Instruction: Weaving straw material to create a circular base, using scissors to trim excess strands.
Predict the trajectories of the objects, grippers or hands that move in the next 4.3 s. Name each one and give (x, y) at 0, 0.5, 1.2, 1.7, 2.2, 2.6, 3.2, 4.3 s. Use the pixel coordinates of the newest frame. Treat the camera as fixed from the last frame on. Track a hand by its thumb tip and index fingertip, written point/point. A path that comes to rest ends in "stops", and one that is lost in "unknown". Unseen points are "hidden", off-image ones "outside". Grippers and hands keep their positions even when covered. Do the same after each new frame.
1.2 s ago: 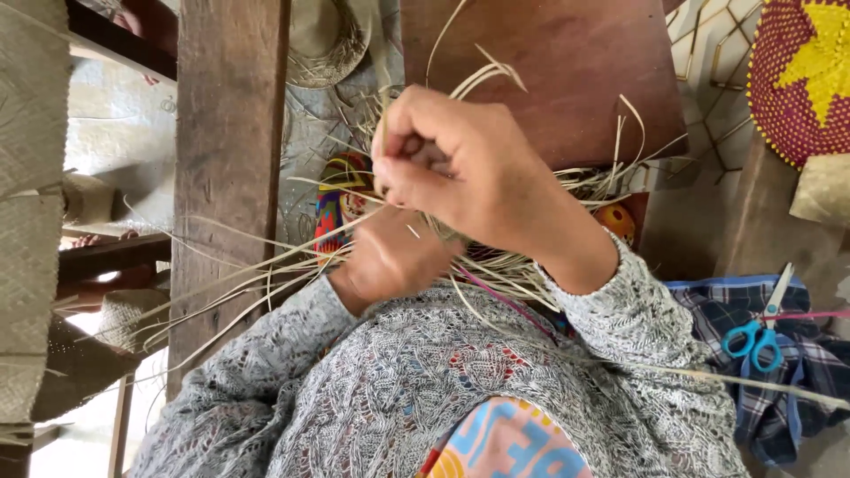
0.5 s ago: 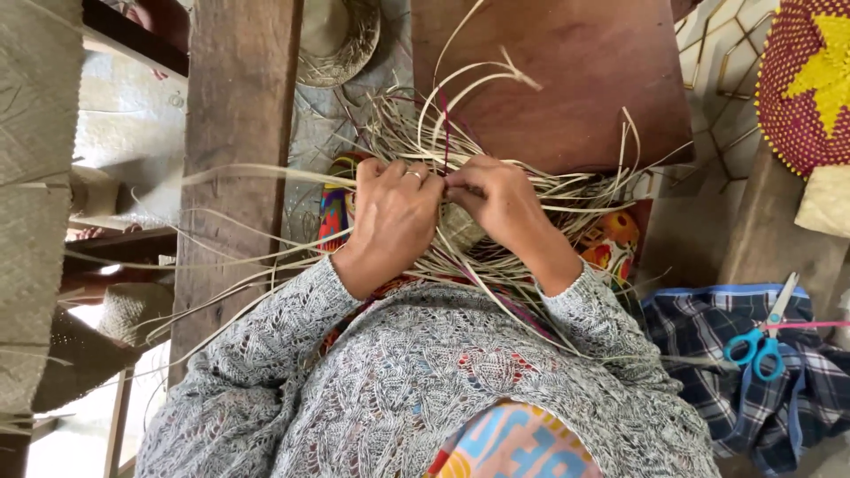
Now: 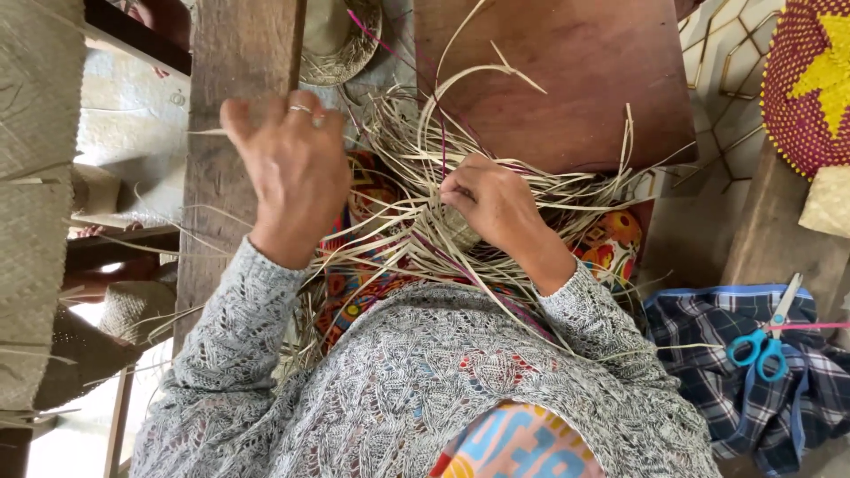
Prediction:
left hand: (329, 136)/(331, 125) (434, 193)/(421, 196) (411, 208)/(410, 204) (400, 204)/(397, 203) (416, 204)/(414, 206) (420, 205)/(416, 207) (418, 212)/(422, 213) (421, 203)/(424, 205)
right hand: (443, 197)/(446, 194) (451, 186)/(444, 142) (437, 197)/(419, 169) (428, 203)/(421, 181) (432, 183)/(436, 175) (421, 186)/(427, 179) (436, 201)/(435, 203) (443, 209)/(442, 213)

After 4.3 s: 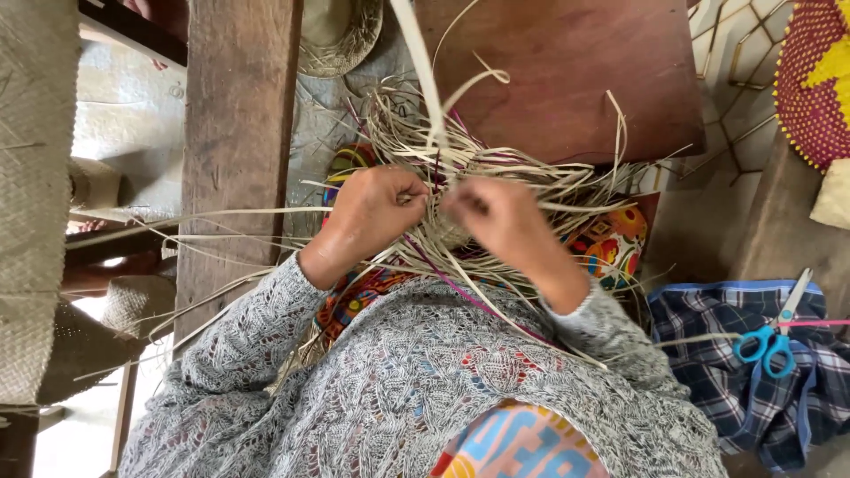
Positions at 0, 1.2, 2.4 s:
right hand: (447, 203)/(446, 207) (440, 219)/(438, 217) (437, 166)/(439, 160)

